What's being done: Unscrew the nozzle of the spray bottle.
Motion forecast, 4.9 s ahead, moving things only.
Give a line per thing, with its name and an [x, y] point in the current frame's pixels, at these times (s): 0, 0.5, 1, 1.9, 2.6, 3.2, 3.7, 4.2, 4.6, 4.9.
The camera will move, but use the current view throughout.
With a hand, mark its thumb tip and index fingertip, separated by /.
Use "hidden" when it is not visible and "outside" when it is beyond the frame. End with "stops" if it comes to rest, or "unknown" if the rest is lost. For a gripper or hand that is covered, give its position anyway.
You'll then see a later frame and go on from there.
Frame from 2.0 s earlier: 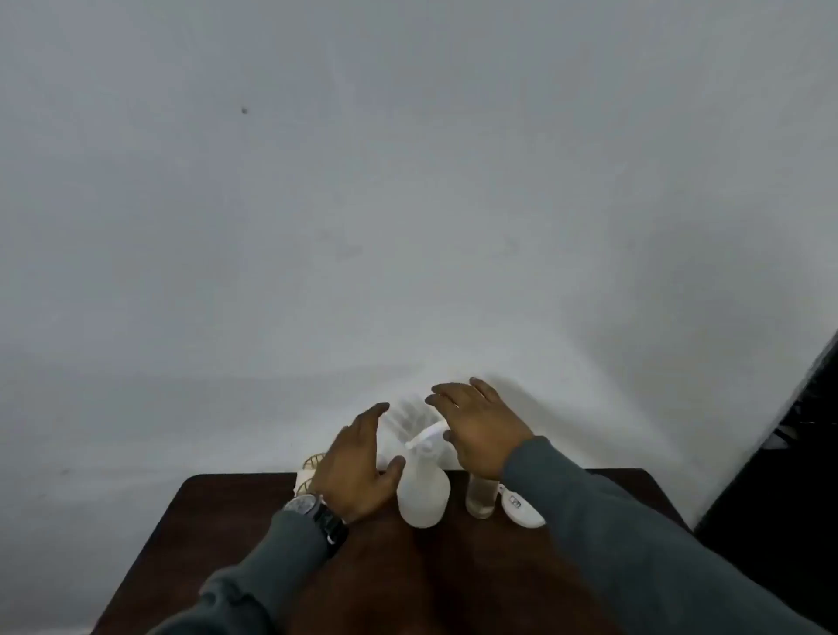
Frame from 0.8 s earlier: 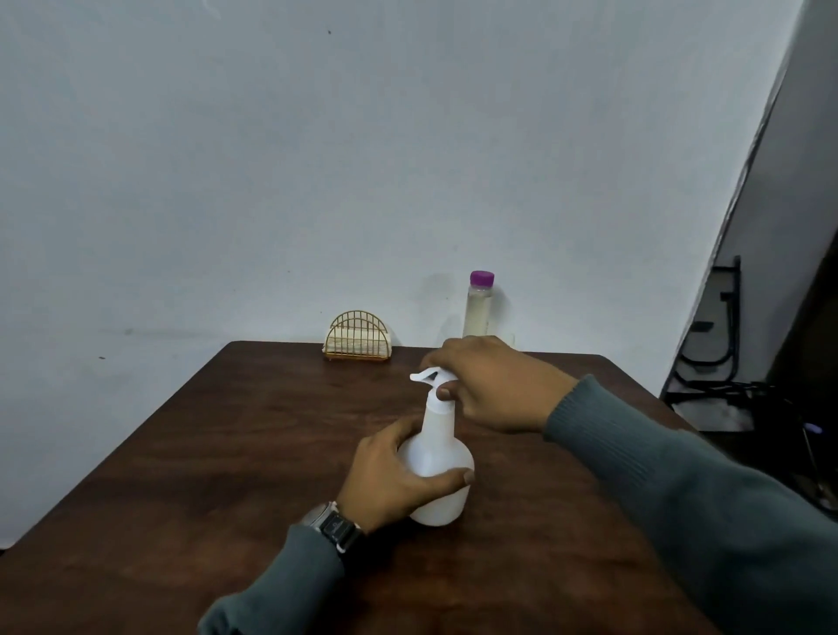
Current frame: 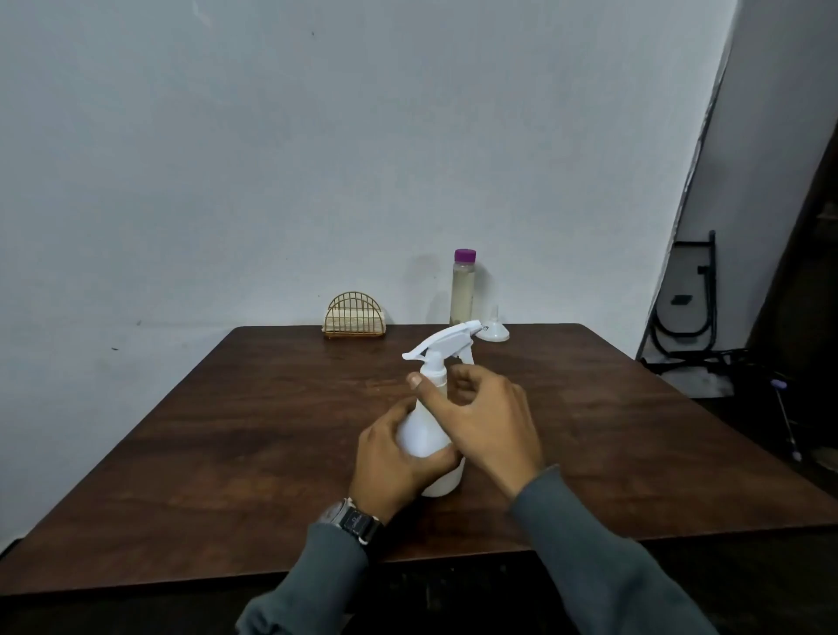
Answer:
left hand: [464, 448]/[434, 406] [451, 450]/[433, 413] [449, 473]/[412, 378] [452, 461]/[412, 371] [453, 461]/[407, 368] [454, 462]/[406, 373] [455, 462]/[406, 373] stops
right hand: [411, 377]/[439, 374] [392, 352]/[406, 375] [402, 364]/[414, 382] [411, 367]/[420, 359] [415, 361]/[416, 363] [438, 358]/[422, 361] [435, 358]/[418, 357] [434, 367]/[420, 372] [420, 363]/[422, 378] [408, 375]/[413, 368]

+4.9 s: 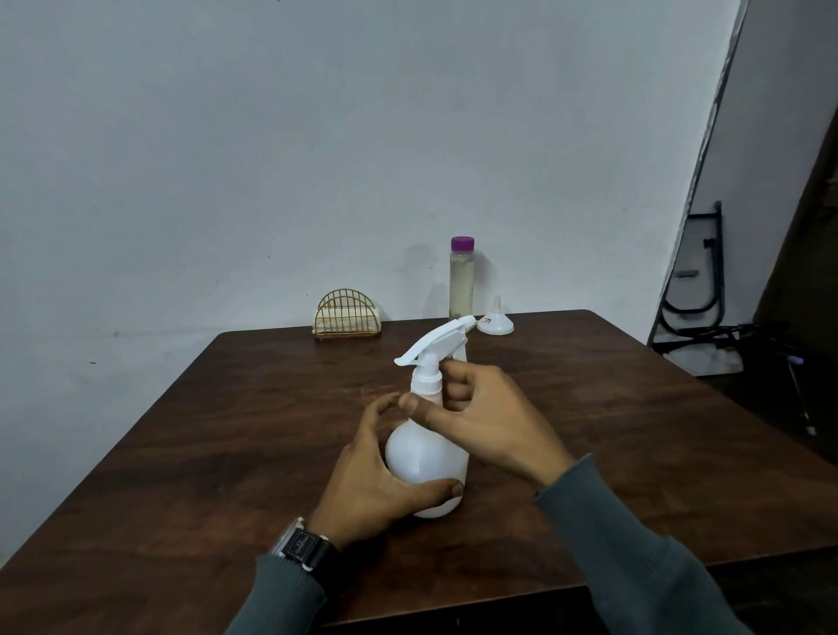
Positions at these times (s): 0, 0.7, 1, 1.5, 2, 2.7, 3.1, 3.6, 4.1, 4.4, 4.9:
white plastic spray bottle body: [427, 457] [426, 457] [428, 459] [429, 459] [428, 458] [411, 446] [415, 450] [413, 450] [395, 440] [405, 445] [410, 449]
white trigger nozzle with tube: [436, 344] [438, 344] [441, 345] [441, 338] [470, 296] [578, 240] [594, 261] [616, 262] [578, 300] [541, 307] [474, 394]
left hand: [457, 493]/[408, 392] [459, 494]/[404, 391] [460, 498]/[408, 395] [463, 498]/[406, 396] [462, 497]/[403, 394] [455, 482]/[391, 393] [460, 490]/[397, 398] [457, 489]/[396, 399] [443, 475]/[376, 394] [452, 483]/[380, 392] [456, 489]/[385, 397]
right hand: [402, 397]/[408, 383] [407, 381]/[419, 400] [425, 390]/[410, 383] [419, 385]/[409, 373] [441, 332]/[441, 324] [533, 255]/[524, 259] [555, 260]/[548, 270] [583, 254]/[576, 263] [558, 293]/[557, 308] [528, 309]/[534, 321] [462, 419]/[491, 391]

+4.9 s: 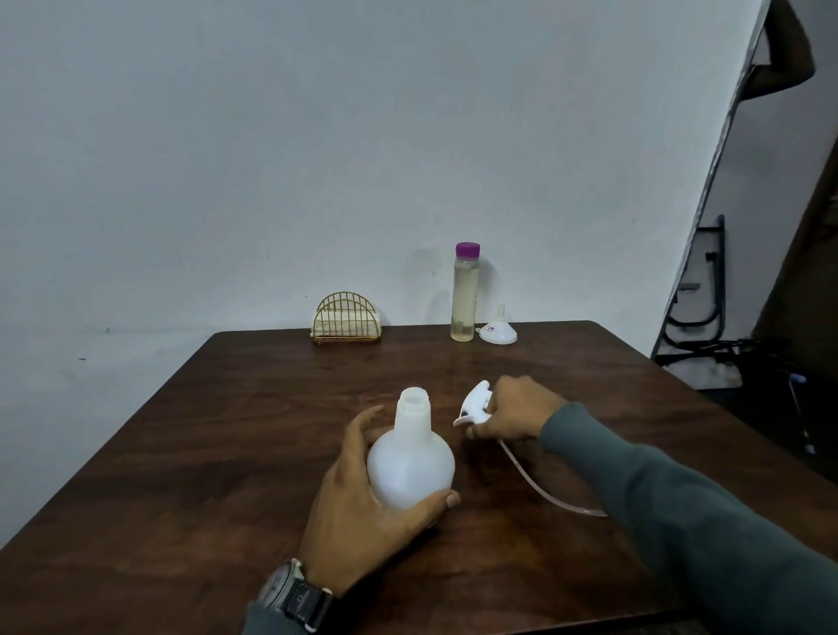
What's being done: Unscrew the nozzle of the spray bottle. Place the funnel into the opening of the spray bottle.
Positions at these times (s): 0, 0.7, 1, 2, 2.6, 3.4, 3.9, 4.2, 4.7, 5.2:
white plastic spray bottle body: [411, 465] [411, 428] [406, 407] [405, 397] [404, 475] [411, 488] [418, 468] stops
white trigger nozzle with tube: [477, 406] [480, 425] stops
tall clear bottle: [465, 299] [465, 299] [465, 299] [446, 304] [450, 361] [409, 364] [406, 354] stops
purple bottle cap: [467, 250] [467, 250] [467, 250] [461, 256] [469, 281] [418, 307] stops
left hand: [459, 511]/[385, 408] [441, 454]/[401, 377] [433, 431]/[410, 370] [428, 419]/[400, 361] [439, 525]/[405, 432] [445, 537]/[425, 443] [446, 510]/[424, 424] unknown
right hand: [464, 431]/[494, 403] [473, 371]/[497, 372] [465, 301]/[484, 283] [451, 285]/[462, 248] [452, 326]/[466, 265] [398, 364]/[432, 265] [504, 334]/[512, 305] [480, 328]/[487, 303] [473, 350]/[483, 337] [511, 305]/[496, 325]

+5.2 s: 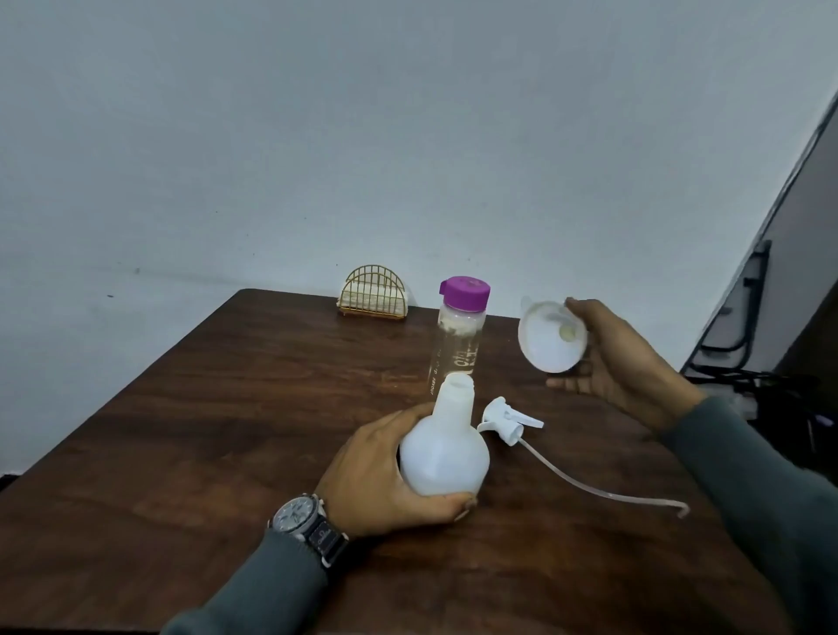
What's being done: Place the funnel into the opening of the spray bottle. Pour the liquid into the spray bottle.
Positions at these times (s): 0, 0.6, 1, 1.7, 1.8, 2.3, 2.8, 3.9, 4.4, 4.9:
white plastic spray bottle body: [445, 453] [455, 480] stops
tall clear bottle: [454, 355] [454, 355] [454, 355] [454, 355] [454, 355] [453, 319] [335, 326] [356, 621] [351, 598] [419, 583]
purple bottle cap: [465, 292] [465, 292] [465, 292] [465, 292] [465, 292] [451, 277] [381, 190] [446, 333] [439, 344] [458, 311]
white plastic funnel: [551, 336] [515, 351] [486, 369] stops
left hand: [473, 505]/[452, 410] [488, 540]/[460, 448] [490, 542]/[469, 444] [393, 394]/[403, 381] [408, 395]/[408, 372] [462, 351]/[452, 318] [382, 303]/[375, 226] [448, 475]/[441, 352] [442, 480]/[428, 345] [443, 478]/[461, 363]
right hand: [564, 305]/[542, 323] [519, 302]/[474, 380] [499, 312]/[468, 390] [516, 286]/[511, 279] [478, 282]/[480, 249] [434, 283]/[445, 271] [315, 166]/[317, 143] [411, 193]/[413, 291] [396, 223]/[356, 297] [444, 332]/[391, 291]

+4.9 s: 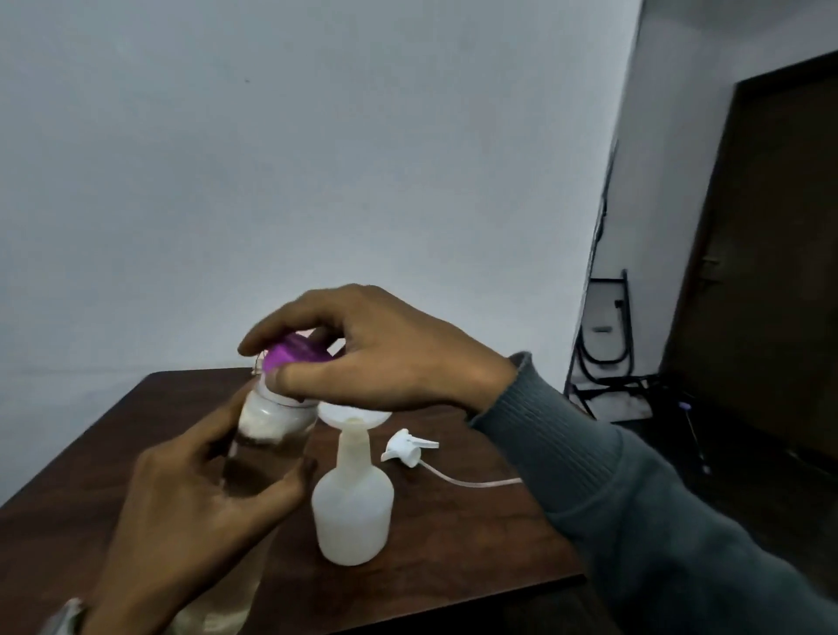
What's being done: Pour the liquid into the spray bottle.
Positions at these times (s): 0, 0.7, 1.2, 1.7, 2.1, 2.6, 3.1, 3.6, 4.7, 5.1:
tall clear bottle: [251, 498] [215, 459] [241, 430] [249, 415] [252, 408] [255, 404] [254, 405] [254, 402] stops
purple bottle cap: [296, 356] [435, 423] [420, 439] stops
left hand: [314, 478]/[302, 388] [270, 471]/[282, 360] [281, 451]/[305, 358] [277, 446]/[316, 358] [277, 439]/[316, 370] [280, 440]/[319, 369] [277, 437]/[315, 362] [278, 437]/[321, 352] [282, 429]/[321, 342] [285, 426]/[325, 341]
right hand: [284, 370]/[249, 350] [403, 370]/[394, 391] [390, 390]/[376, 366] stops

